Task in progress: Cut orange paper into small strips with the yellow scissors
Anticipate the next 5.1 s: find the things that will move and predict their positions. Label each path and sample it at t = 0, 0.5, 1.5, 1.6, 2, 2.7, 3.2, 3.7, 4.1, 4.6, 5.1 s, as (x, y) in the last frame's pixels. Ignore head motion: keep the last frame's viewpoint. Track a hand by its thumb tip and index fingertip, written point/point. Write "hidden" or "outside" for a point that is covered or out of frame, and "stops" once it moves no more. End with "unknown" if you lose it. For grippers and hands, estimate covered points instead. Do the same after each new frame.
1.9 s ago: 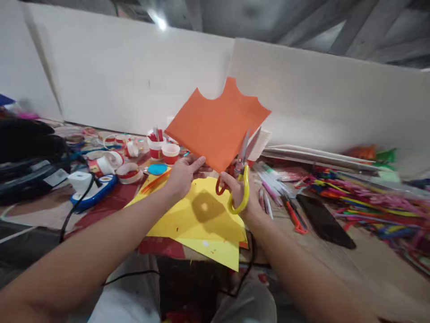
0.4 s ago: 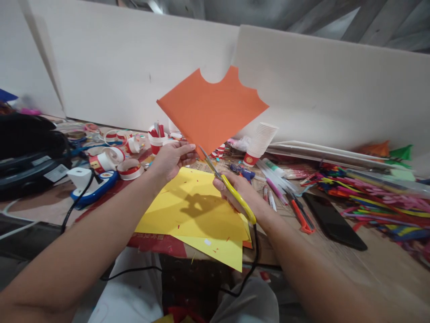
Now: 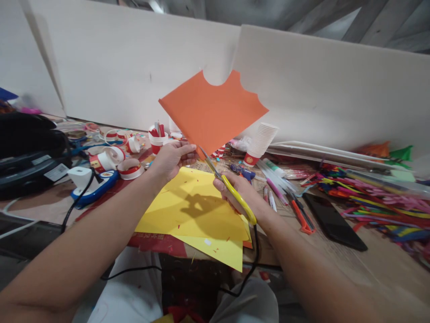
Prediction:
orange paper sheet: (212, 111) (212, 112) (215, 115) (217, 115) (217, 116) (214, 132) (219, 124) (220, 125) (215, 130) (222, 130) (225, 132)

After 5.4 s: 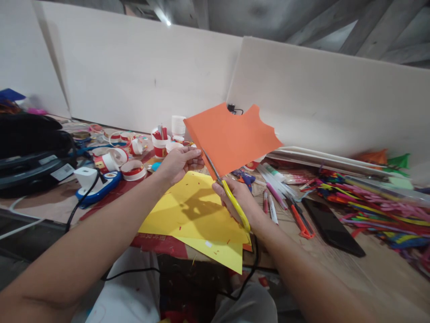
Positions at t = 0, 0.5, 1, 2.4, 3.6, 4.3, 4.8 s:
orange paper sheet: (229, 138) (218, 144) (215, 143) (217, 147) (225, 145) (225, 146) (222, 148)

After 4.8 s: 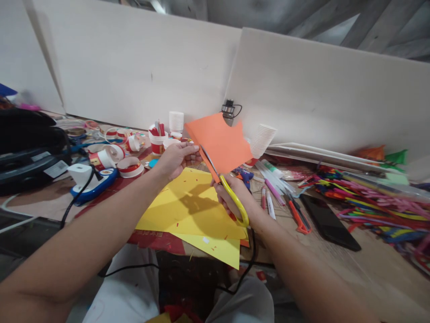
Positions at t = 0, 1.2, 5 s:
orange paper sheet: (220, 144) (219, 145) (219, 158)

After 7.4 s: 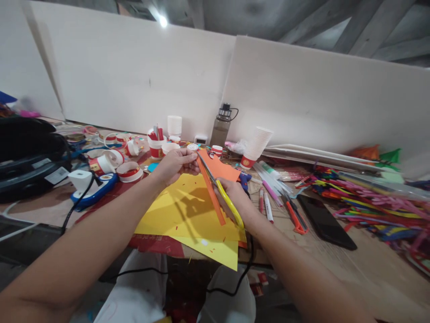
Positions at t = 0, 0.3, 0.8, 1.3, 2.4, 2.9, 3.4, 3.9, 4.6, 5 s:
yellow-handled scissors: (219, 186) (222, 184) (224, 187) (205, 201) (205, 208) stops
orange paper strip: (212, 191) (209, 178) (190, 165) (193, 156) (212, 186) (215, 187) (214, 185) (215, 186) (216, 191) (216, 192)
left hand: (200, 155)/(196, 160) (196, 152)/(193, 155) (178, 145)/(178, 146) (177, 140)/(178, 140) (204, 159)/(204, 160) (212, 171)/(210, 170) (215, 174)/(209, 176) (216, 175)/(210, 173) (215, 171)/(208, 169) (211, 165)/(204, 166)
right hand: (215, 189)/(216, 196) (216, 185)/(216, 189) (219, 185)/(222, 184) (212, 207)/(203, 197) (214, 192)/(210, 191) (216, 190)/(213, 188) (216, 188)/(216, 185) (216, 190)/(218, 189) (210, 187)/(216, 190) (209, 187)/(216, 189)

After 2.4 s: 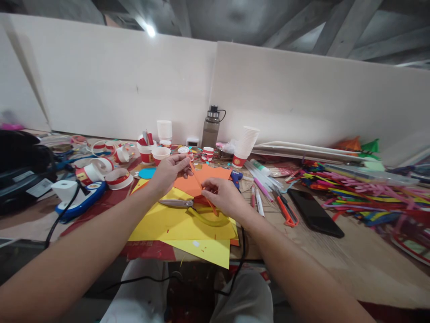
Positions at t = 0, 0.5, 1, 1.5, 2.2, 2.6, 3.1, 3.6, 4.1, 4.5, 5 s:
orange paper strip: (202, 186) (205, 187) (204, 185) (205, 185) (205, 191) (205, 192) (199, 176) (197, 171) (180, 157) (178, 160) (181, 170)
left hand: (192, 160)/(192, 161) (200, 171)/(200, 170) (204, 174)/(198, 177) (204, 175)/(199, 173) (203, 171)/(196, 170) (199, 165)/(192, 167) (202, 173)/(198, 173) (202, 171)/(197, 170) (186, 157)/(182, 158) (185, 160)/(181, 161) (191, 173)/(186, 171)
right hand: (204, 192)/(200, 191) (207, 190)/(203, 189) (206, 187)/(206, 185) (206, 190)/(208, 188) (199, 187)/(205, 190) (198, 187)/(206, 189) (199, 188)/(206, 188) (198, 188)/(205, 189) (218, 182)/(224, 177) (208, 187)/(212, 187) (202, 196)/(203, 195)

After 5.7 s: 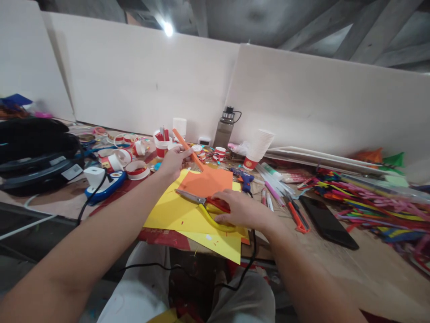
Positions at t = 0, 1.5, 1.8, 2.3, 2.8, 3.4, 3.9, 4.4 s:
orange paper sheet: (209, 182) (209, 182) (209, 182) (209, 182) (201, 169) (202, 179) stops
yellow-handled scissors: (207, 205) (215, 189) (196, 209) (195, 214) (195, 214) (195, 214) (196, 213) (211, 198)
orange paper strip: (188, 150) (154, 131) (160, 131) (171, 137) (174, 138) (174, 139) (166, 134) (162, 128)
left hand: (194, 149)/(190, 151) (158, 125)/(156, 131) (167, 123)/(163, 133) (179, 130)/(171, 138) (180, 133)/(172, 139) (181, 134)/(174, 141) (175, 129)/(167, 136) (170, 124)/(165, 133)
right hand: (217, 217)/(212, 202) (209, 199)/(212, 186) (200, 219)/(196, 202) (194, 189)/(198, 178) (211, 184)/(211, 187) (213, 198)/(214, 197) (209, 227)/(202, 201) (223, 208)/(210, 187)

